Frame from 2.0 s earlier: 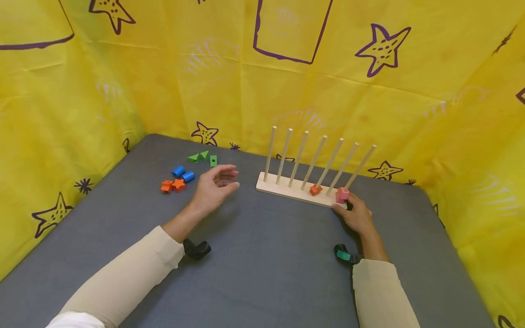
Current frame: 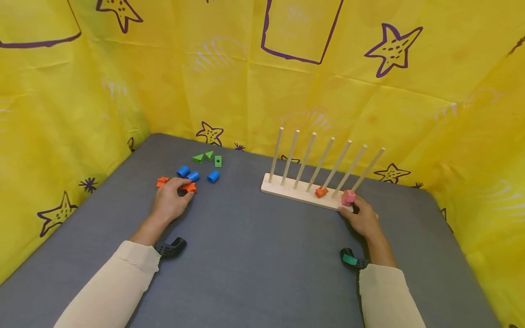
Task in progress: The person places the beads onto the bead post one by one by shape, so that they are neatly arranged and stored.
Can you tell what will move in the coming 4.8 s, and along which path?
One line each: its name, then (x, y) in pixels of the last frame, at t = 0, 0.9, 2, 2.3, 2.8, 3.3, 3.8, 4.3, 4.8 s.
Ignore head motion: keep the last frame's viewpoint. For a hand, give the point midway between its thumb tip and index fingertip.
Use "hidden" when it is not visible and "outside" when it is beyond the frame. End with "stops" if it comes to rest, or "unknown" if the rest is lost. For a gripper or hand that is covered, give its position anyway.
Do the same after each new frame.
orange star bead: (189, 188) hidden (226, 171) (252, 155) (297, 129) (326, 122) (345, 125) (352, 134) (349, 144)
left hand: (186, 186) (197, 191) (225, 174) (253, 156) (299, 131) (328, 123) (347, 127) (353, 136) (351, 148)

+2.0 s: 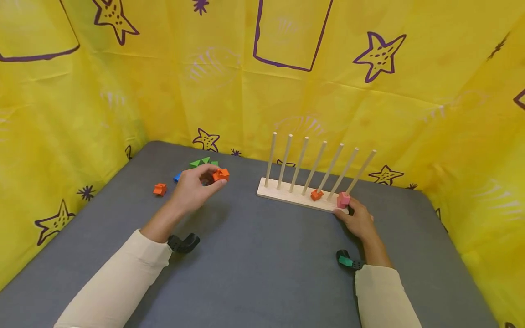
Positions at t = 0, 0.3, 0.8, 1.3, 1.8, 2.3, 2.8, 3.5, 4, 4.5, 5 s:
orange star bead: (221, 175) (246, 159) (288, 133) (316, 125) (335, 129) (342, 137) (340, 147) (335, 157) (329, 170) (322, 181) (319, 187)
left hand: (220, 178) (247, 160) (290, 135) (319, 127) (338, 130) (344, 139) (342, 151) (333, 161) (327, 173) (321, 185) (316, 189)

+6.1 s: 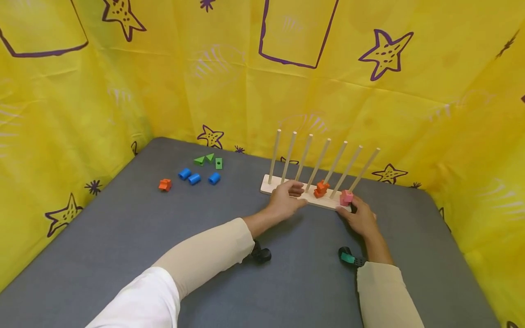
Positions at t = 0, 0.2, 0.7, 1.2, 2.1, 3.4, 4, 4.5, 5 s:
orange star bead: (165, 185) (165, 185) (165, 185) (165, 185) (165, 185) (173, 177) (202, 164) (249, 137) (297, 118)
left hand: (303, 194) (295, 194) (265, 189) (229, 181) (162, 172) (171, 179) (203, 166) (251, 139) (301, 121)

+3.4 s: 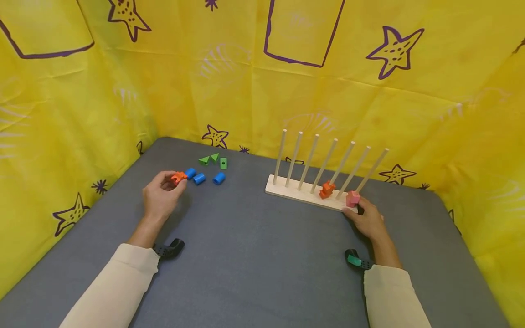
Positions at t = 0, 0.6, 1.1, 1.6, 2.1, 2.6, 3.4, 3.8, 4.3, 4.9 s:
orange star bead: (178, 178) (207, 165) (255, 138) (303, 119) (335, 119) (353, 129) (352, 143) (349, 148) (344, 156) (338, 170)
left hand: (176, 179) (207, 167) (256, 140) (307, 121) (339, 121) (357, 130) (354, 146) (349, 150) (345, 158) (337, 173)

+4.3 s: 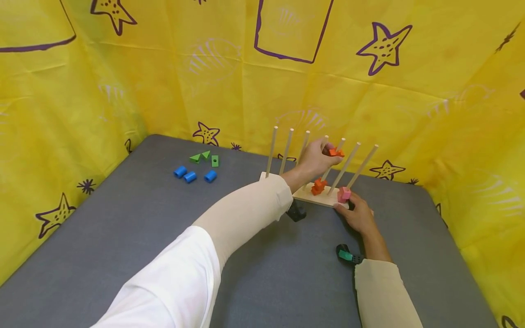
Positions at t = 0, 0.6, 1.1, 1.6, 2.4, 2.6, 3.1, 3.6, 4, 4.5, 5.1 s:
orange star bead: (336, 153) (329, 167) (326, 173) stops
left hand: (337, 155) (328, 169) (323, 177) (317, 179) (290, 184) (275, 179) (229, 163) (210, 168) (210, 174) (218, 180) (216, 178)

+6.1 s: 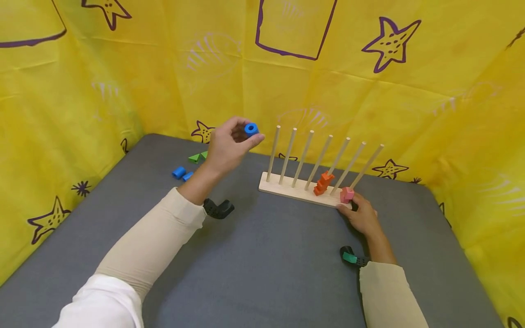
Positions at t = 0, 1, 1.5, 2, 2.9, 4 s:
blue cylinder bead: (251, 129) (299, 112) (315, 119) (314, 128) (308, 143) (299, 168)
left hand: (255, 133) (302, 113) (319, 122) (318, 130) (308, 143) (299, 170)

